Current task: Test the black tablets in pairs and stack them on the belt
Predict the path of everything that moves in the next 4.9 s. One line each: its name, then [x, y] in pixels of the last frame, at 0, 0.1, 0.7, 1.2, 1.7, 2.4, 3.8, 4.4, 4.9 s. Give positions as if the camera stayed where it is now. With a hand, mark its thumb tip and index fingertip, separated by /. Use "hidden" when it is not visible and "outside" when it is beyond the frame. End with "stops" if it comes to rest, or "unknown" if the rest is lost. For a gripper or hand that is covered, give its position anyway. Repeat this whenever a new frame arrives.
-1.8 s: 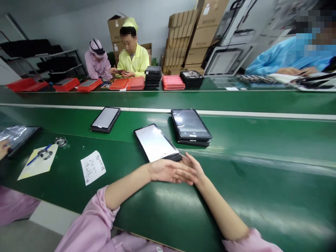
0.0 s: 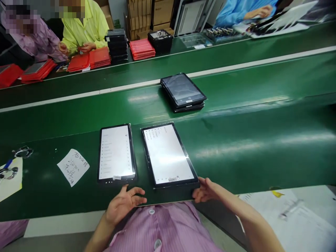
left hand: [126, 195]/[131, 184] [128, 199]/[137, 189] [101, 126]/[103, 122] [104, 146]/[101, 126] [108, 153]/[99, 128] [103, 166]/[105, 136] [114, 155]/[110, 129] [119, 141]/[119, 130] [128, 134]/[129, 132]
right hand: [202, 178]/[193, 193] [205, 183]/[201, 196] [164, 132]/[160, 128] [186, 133]/[172, 133] [170, 145]/[162, 147] [160, 160]/[157, 164] [170, 147]/[162, 153] [177, 132]/[166, 128] [176, 130]/[165, 131]

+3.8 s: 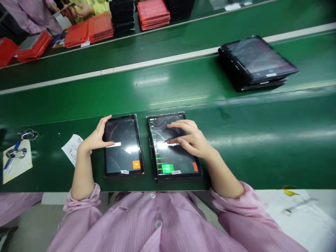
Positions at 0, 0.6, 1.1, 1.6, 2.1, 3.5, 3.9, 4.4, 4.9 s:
left hand: [116, 143]/[111, 116] [121, 129]/[121, 117] [131, 121]/[132, 119] [131, 125]/[133, 117] [130, 121]/[132, 117] [122, 111]/[118, 120] [126, 120]/[122, 120] [127, 118]/[128, 116] [127, 144]/[134, 117]
right hand: [177, 139]/[167, 143] [187, 122]/[174, 116] [187, 119]/[173, 120] [189, 118]/[175, 119] [188, 118]/[175, 118] [172, 119]/[184, 114] [172, 113]/[184, 111] [173, 116]/[177, 112] [182, 137]/[185, 114]

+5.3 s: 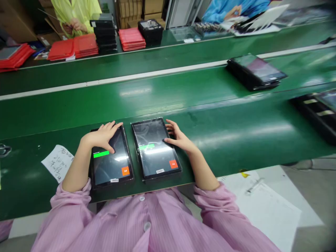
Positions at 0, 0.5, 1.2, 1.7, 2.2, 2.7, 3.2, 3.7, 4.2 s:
left hand: [113, 152]/[121, 123] [118, 148]/[120, 119] [121, 145]/[124, 137] [120, 145]/[124, 133] [119, 145]/[124, 134] [100, 115]/[104, 121] [78, 115]/[99, 121] [85, 122]/[90, 124] [75, 133]/[64, 133]
right hand: [163, 139]/[165, 120] [162, 142]/[165, 120] [165, 135]/[168, 131] [164, 134]/[168, 131] [165, 132]/[166, 129] [169, 127]/[170, 124] unknown

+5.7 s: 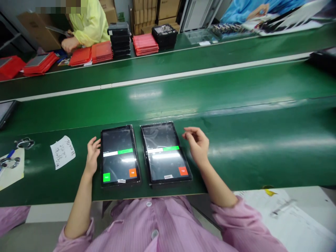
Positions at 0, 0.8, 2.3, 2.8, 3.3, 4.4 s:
black tablet: [164, 152] [164, 152] [164, 152] hidden hidden [140, 138]
black tablet: [119, 155] [119, 155] [119, 155] [121, 162] [109, 164] hidden
left hand: [99, 148]/[96, 137] [128, 143]/[129, 131] [92, 131]/[105, 124] [93, 130]/[105, 124] [91, 129]/[104, 123] [114, 115]/[120, 112]
right hand: [188, 132]/[185, 130] [174, 134]/[171, 128] unknown

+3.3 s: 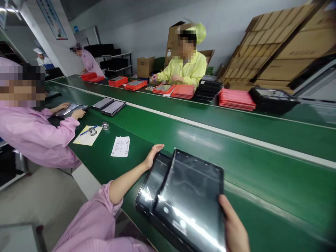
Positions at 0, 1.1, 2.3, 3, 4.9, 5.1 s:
black tablet: hidden [199, 188] [216, 187] [238, 182] [276, 152] [276, 152]
black tablet: [113, 107] [113, 107] [113, 107] [113, 107] [113, 107] [153, 115]
left hand: [154, 145]/[163, 146] [178, 146]/[183, 146] [182, 222]/[173, 170] [180, 207]/[177, 159] [181, 138]/[162, 129] [143, 122]/[139, 123]

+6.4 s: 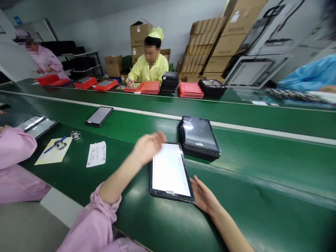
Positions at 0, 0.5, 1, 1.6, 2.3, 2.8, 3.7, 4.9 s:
black tablet: [170, 170] [170, 169] [170, 169] [170, 172] [193, 207] stops
black tablet: [99, 115] [99, 115] [104, 115] [116, 121] [152, 182] stops
left hand: [152, 139]/[154, 133] [92, 131]/[97, 125] [100, 123]/[104, 122] [120, 125]/[119, 125] [140, 221]/[138, 229] [133, 206]/[136, 186] [128, 203]/[127, 176] [153, 156]/[152, 150]
right hand: [190, 176]/[177, 177] [189, 175]/[175, 178] [190, 175]/[175, 178] [190, 179]/[177, 178] outside/[234, 231] [200, 230]/[189, 215] [195, 231]/[194, 210] [206, 175]/[200, 170]

